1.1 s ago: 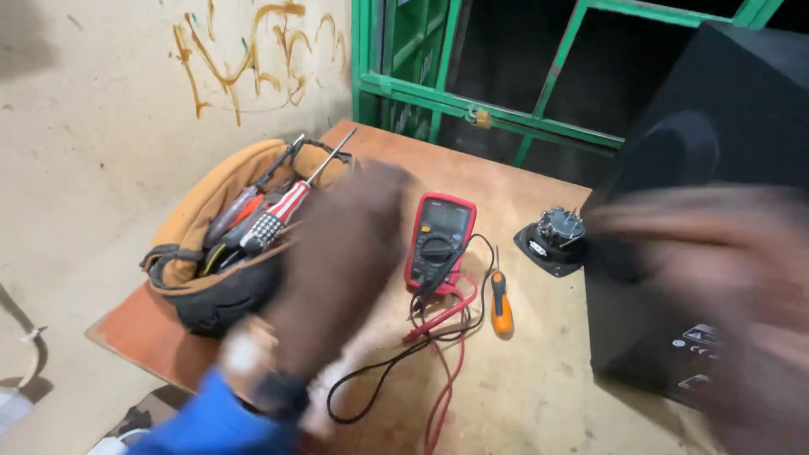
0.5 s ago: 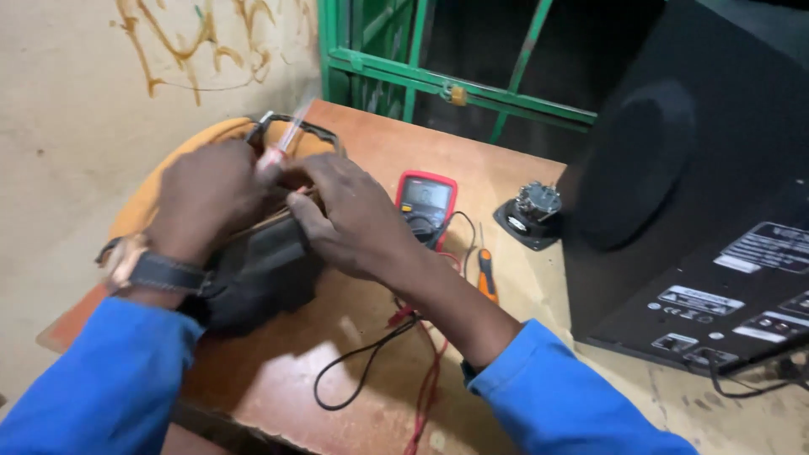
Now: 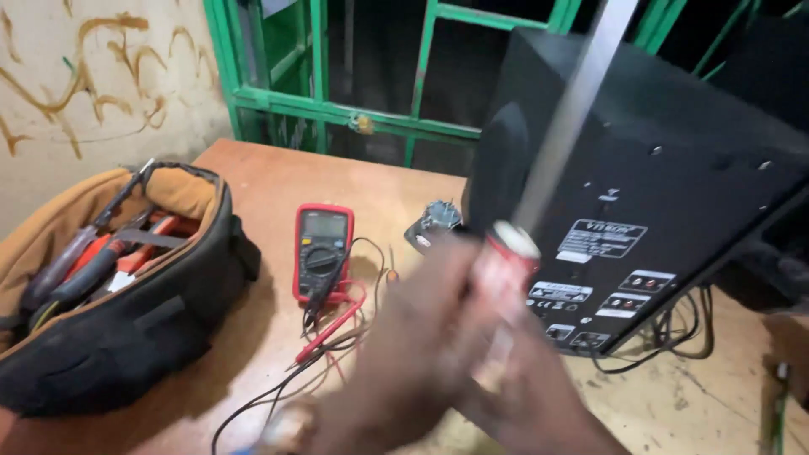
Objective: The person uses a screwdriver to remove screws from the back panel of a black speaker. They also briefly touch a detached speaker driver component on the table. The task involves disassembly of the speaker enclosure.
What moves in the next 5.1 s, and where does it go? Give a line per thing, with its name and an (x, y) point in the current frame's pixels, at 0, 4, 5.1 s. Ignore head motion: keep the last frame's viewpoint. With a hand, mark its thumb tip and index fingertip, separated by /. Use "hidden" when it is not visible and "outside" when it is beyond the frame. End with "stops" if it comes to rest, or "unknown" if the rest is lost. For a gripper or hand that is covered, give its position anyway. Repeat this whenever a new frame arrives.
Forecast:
long screwdriver with stars-and-stripes handle: (508, 263) hidden (610, 426)
left hand: (502, 296)/(490, 292) (567, 317)/(571, 333) (547, 299)/(552, 308)

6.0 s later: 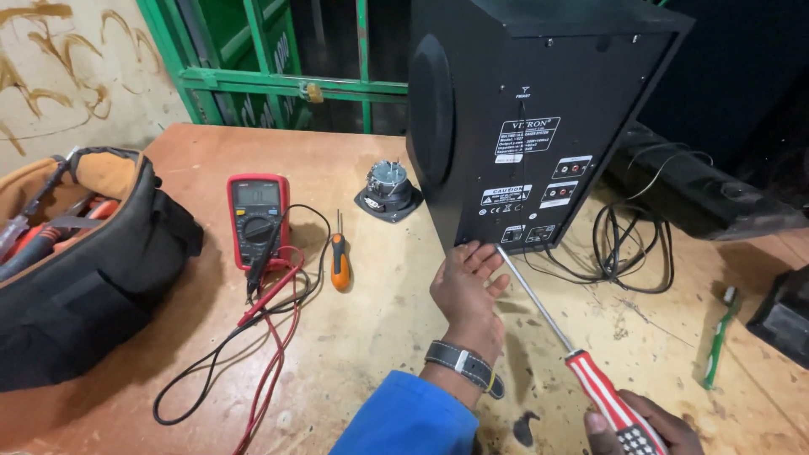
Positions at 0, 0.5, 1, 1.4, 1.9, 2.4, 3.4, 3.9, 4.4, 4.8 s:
long screwdriver with stars-and-stripes handle: (587, 370) (551, 364) (545, 364) (540, 360) (549, 363) (555, 364) (549, 365) (545, 364) (546, 370) (549, 376)
small metal screw: hidden hidden (480, 253) (477, 252) (481, 253) (480, 254) (481, 251) (483, 252) (482, 253) (462, 262)
left hand: (463, 250)/(477, 246) (488, 274)/(486, 260) (483, 271)/(487, 260) (510, 266)/(502, 280) (514, 268)/(508, 281) (508, 267)/(508, 280) (494, 263)/(496, 261) (496, 269)/(496, 264) (505, 264)/(511, 273) (488, 258)/(497, 259)
right hand: (587, 413)/(606, 404) (543, 396)/(575, 393) (560, 388)/(575, 386) (537, 389)/(564, 370) (541, 401)/(580, 375) (553, 401)/(593, 379) (566, 392)/(590, 394) (573, 393)/(576, 403) (538, 397)/(580, 388) (549, 407)/(572, 404)

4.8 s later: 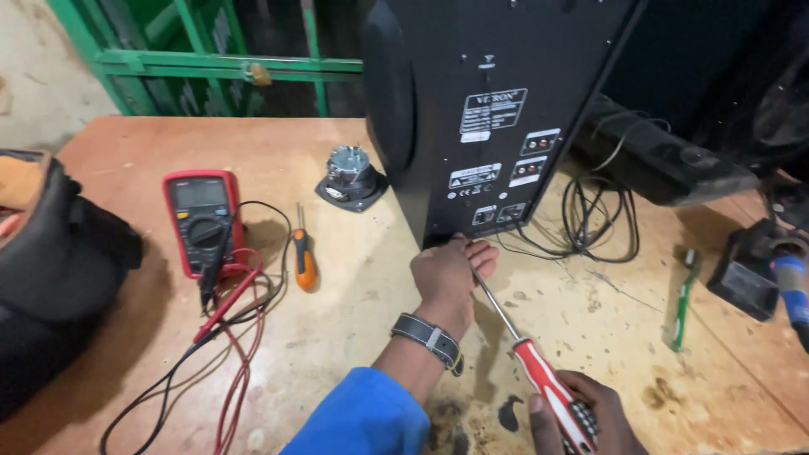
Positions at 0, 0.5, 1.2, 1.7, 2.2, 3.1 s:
long screwdriver with stars-and-stripes handle: (530, 358) (508, 337) (476, 308) (474, 310) (475, 312) (474, 324)
small metal screw: (433, 248) (411, 260) hidden hidden hidden hidden
left hand: (460, 242)/(469, 242) (427, 251)/(443, 260) (367, 216)/(362, 205) (356, 215)/(346, 201) (340, 182)/(336, 176) (355, 150)/(338, 150)

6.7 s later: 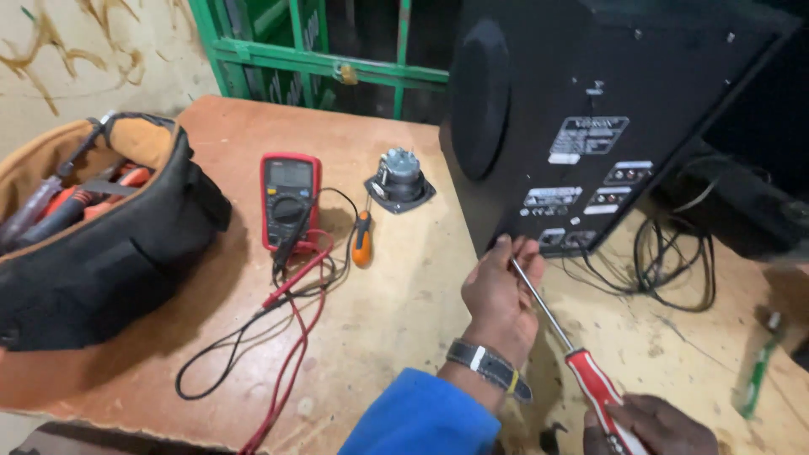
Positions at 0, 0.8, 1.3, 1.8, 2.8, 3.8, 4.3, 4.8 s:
long screwdriver with stars-and-stripes handle: (585, 368) (639, 394) (599, 376) (586, 368) (581, 365) (557, 369) (553, 370) (546, 370)
left hand: (507, 236)/(513, 244) (505, 250)/(521, 241) (488, 262)/(501, 248) (490, 251)/(510, 238) (486, 263)/(492, 255) (495, 264)/(507, 251) (500, 276)/(510, 250) (503, 261)/(502, 252)
right hand: (594, 408)/(609, 405) (633, 444)/(657, 449) (600, 420)/(643, 414) (586, 407)/(614, 409) (580, 405)/(612, 404) (567, 406)/(595, 403) (576, 410)/(595, 399) (530, 403)/(555, 385)

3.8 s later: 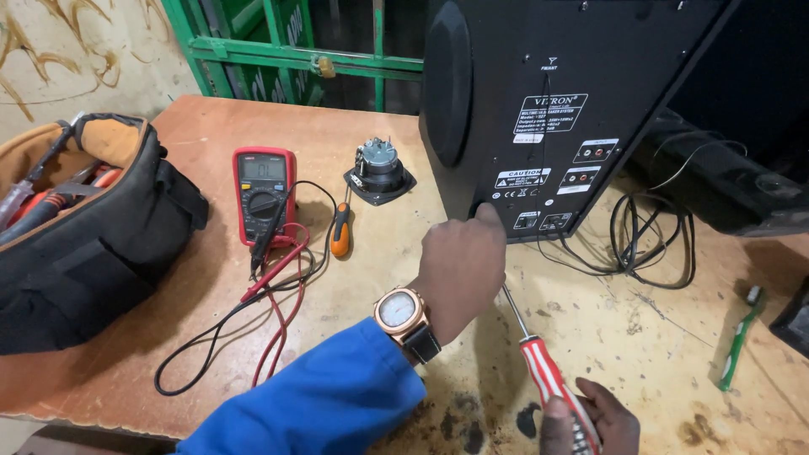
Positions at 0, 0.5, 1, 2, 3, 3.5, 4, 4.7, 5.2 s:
long screwdriver with stars-and-stripes handle: (537, 354) (531, 355) (522, 356) (528, 358) (523, 358) (523, 354) (534, 357) (550, 365) (568, 343)
left hand: (471, 252)/(482, 239) (476, 264)/(485, 237) (476, 249)/(476, 240) (470, 225)/(465, 226) (469, 234)/(466, 239) (476, 249)/(478, 244) (482, 254)/(482, 247) (478, 222)/(481, 237) (479, 228)/(480, 229)
right hand: (546, 390)/(576, 386) (552, 393)/(574, 382) (506, 389)/(533, 370) (516, 392)/(540, 373) (532, 394)/(554, 383) (537, 393)/(559, 391) (528, 397)/(573, 398) (545, 395)/(570, 391) unknown

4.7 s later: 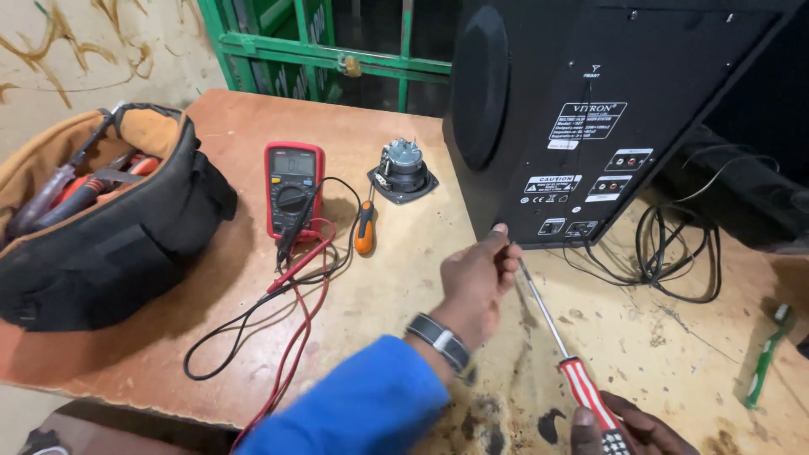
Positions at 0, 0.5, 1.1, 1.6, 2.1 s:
long screwdriver with stars-and-stripes handle: (576, 375) (598, 354) (631, 323) (629, 325) hidden
small metal screw: hidden hidden (502, 235) (441, 218) (441, 168)
left hand: (508, 228)/(511, 242) (508, 233)/(509, 235) (501, 245)/(508, 253) (460, 226)/(471, 225) (441, 172)/(449, 170)

